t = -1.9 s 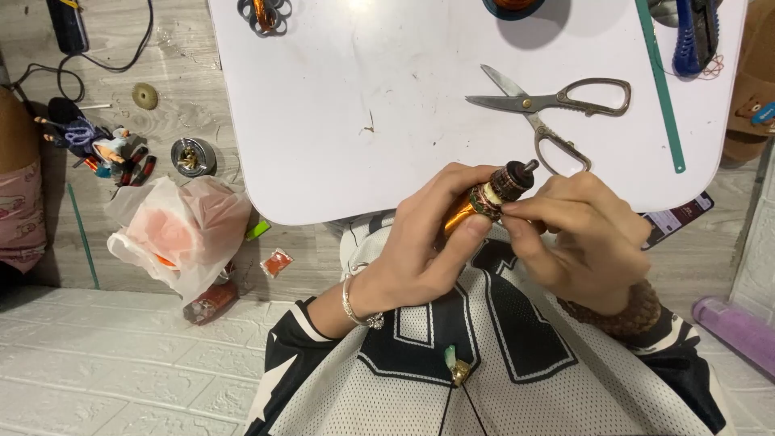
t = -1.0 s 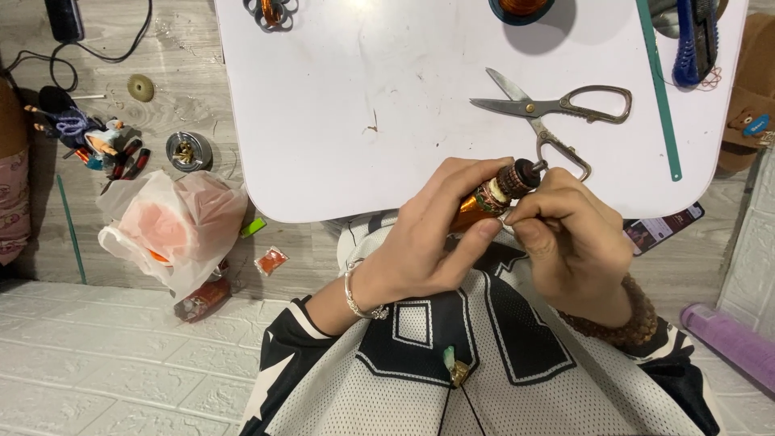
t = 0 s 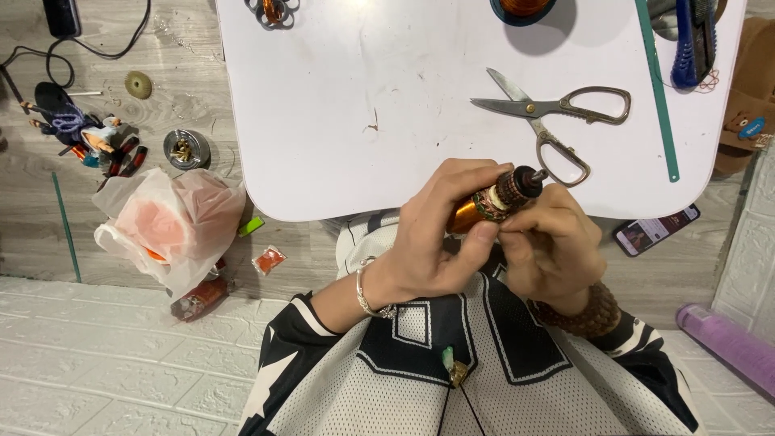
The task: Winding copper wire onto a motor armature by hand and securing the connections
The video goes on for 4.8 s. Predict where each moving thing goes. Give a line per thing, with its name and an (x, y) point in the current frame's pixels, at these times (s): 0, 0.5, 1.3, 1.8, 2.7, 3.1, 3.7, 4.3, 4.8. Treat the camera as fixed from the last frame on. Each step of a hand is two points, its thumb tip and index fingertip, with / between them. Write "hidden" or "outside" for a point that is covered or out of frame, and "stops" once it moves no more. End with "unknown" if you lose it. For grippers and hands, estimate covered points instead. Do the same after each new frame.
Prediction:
right hand: (507, 226)/(514, 219) (533, 225)/(544, 221) (509, 233)/(513, 226) (505, 225)/(510, 217) (499, 227)/(518, 218) (499, 227)/(510, 222) (517, 223)/(545, 205) (508, 209)/(518, 197) (520, 213)/(522, 206)

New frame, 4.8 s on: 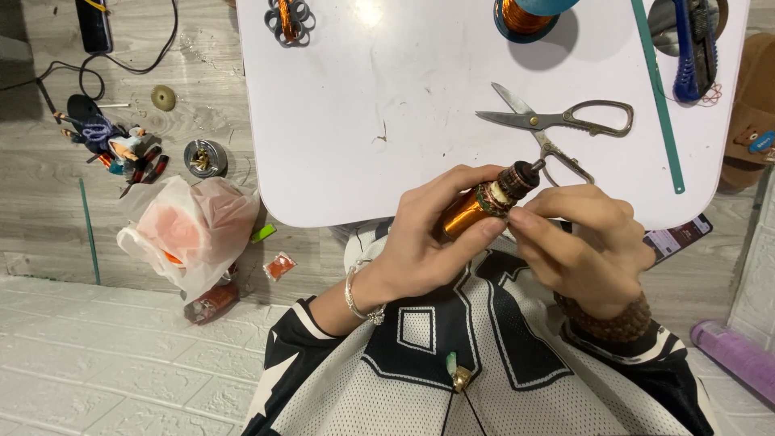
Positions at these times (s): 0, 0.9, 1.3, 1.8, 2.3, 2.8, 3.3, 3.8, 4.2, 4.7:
copper-wound motor armature: (492, 199) (487, 198) (489, 201) (483, 198) (497, 204) (581, 231) (535, 214) (450, 203) (450, 212) (472, 206)
left hand: (498, 222)/(501, 176) (489, 221)/(497, 170) (492, 225)/(502, 175) (485, 221)/(493, 172) (504, 226)/(515, 172) (577, 257)/(606, 203) (539, 241)/(562, 181) (461, 224)/(468, 168) (461, 234)/(469, 172) (482, 227)/(483, 166)
right hand: (518, 217)/(519, 210) (509, 211)/(512, 201) (501, 234)/(509, 217) (508, 217)/(525, 210) (536, 237)/(543, 226) (610, 253)/(626, 242) (586, 210)/(591, 210) (493, 205)/(503, 184) (484, 217)/(496, 193) (492, 218)/(505, 210)

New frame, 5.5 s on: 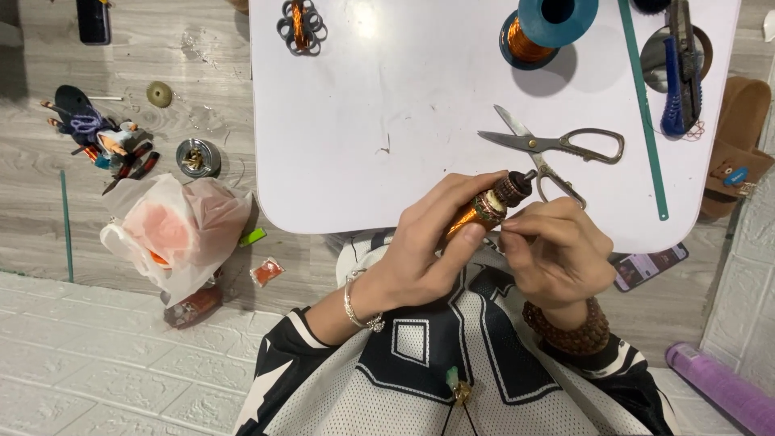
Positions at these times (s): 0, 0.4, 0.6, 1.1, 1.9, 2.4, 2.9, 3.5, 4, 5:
left hand: (477, 226)/(495, 174) (482, 223)/(492, 178) (484, 224)/(492, 177) (484, 222)/(492, 176) (483, 216)/(497, 172) (481, 213)/(493, 167) (484, 221)/(488, 179) (482, 223)/(487, 189) (489, 220)/(498, 187) (482, 218)/(488, 187)
right hand: (501, 225)/(508, 224) (494, 224)/(505, 222) (495, 226)/(504, 224) (498, 216)/(509, 216) (503, 220)/(507, 219) (510, 231)/(513, 213) (501, 215)/(514, 207) (496, 218)/(505, 219) (505, 217)/(511, 215) (488, 232)/(503, 229)

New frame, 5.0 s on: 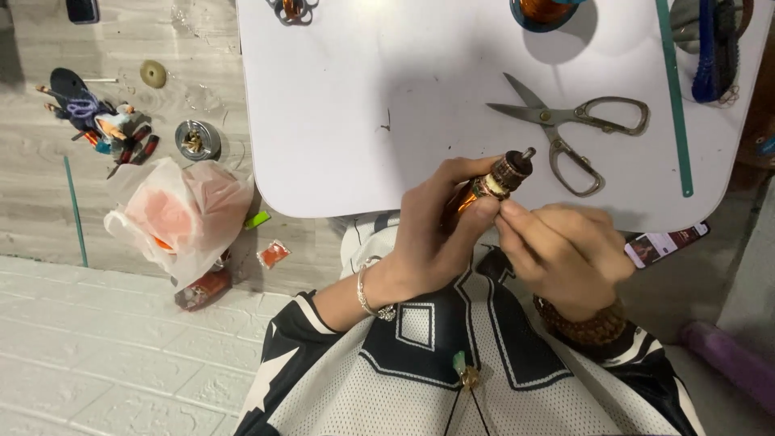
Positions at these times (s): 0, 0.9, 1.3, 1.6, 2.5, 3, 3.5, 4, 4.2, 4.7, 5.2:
copper-wound motor armature: (490, 187) (483, 183) (486, 191) (488, 194) (482, 192) (485, 201) (488, 199) (487, 194) (490, 195) (494, 200) (502, 198)
left hand: (486, 201)/(493, 167) (482, 193)/(486, 158) (492, 205)/(485, 160) (498, 211)/(490, 164) (489, 215)/(486, 169) (497, 221)/(488, 175) (491, 219)/(495, 174) (489, 214)/(488, 167) (491, 214)/(490, 172) (493, 219)/(498, 175) (495, 218)/(510, 169)
right hand: (493, 216)/(509, 213) (499, 196)/(517, 193) (501, 201)/(510, 204) (499, 201)/(511, 205) (490, 203)/(509, 202) (503, 208)/(509, 211) (503, 207)/(514, 216) (504, 220)/(522, 205) (504, 217)/(521, 212) (507, 217)/(520, 217) (514, 210)/(530, 208)

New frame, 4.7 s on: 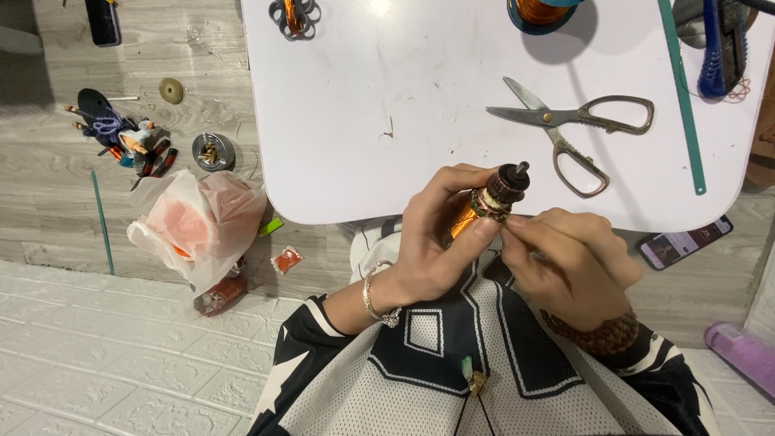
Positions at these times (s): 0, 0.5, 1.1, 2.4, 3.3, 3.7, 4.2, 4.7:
copper-wound motor armature: (489, 202) (497, 200) (495, 205) (498, 203) (500, 208) (499, 209) (498, 204) (506, 193)
left hand: (489, 221)/(493, 178) (490, 220)/(505, 171) (494, 227)/(505, 178) (494, 220)/(508, 178) (495, 226)/(512, 182) (501, 225)/(506, 182) (490, 222)/(506, 176) (509, 215)/(509, 167)
right hand: (505, 218)/(517, 218) (510, 211)/(525, 210) (510, 230)/(520, 220) (512, 231)/(522, 218) (524, 233)/(533, 224) (521, 230)/(539, 200) (522, 220)/(539, 196) (522, 210)/(539, 205)

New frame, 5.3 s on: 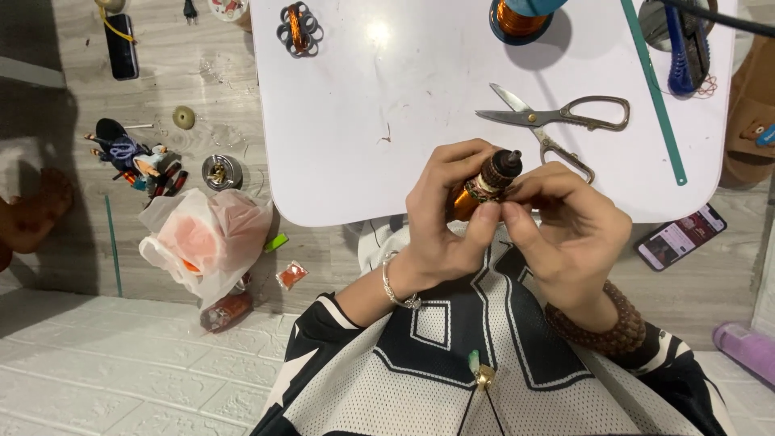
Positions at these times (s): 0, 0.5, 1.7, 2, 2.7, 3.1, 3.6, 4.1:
left hand: (490, 201)/(485, 157) (480, 206)/(473, 160) (484, 210)/(487, 169) (482, 207)/(485, 167) (481, 203)/(496, 169) (483, 205)/(487, 161) (472, 202)/(485, 167) (491, 215)/(493, 172)
right hand: (506, 201)/(517, 196) (489, 198)/(489, 193) (511, 210)/(518, 211) (498, 216)/(514, 199) (515, 223)/(519, 205) (534, 188)/(535, 188) (498, 211)/(508, 205) (511, 211)/(519, 207)

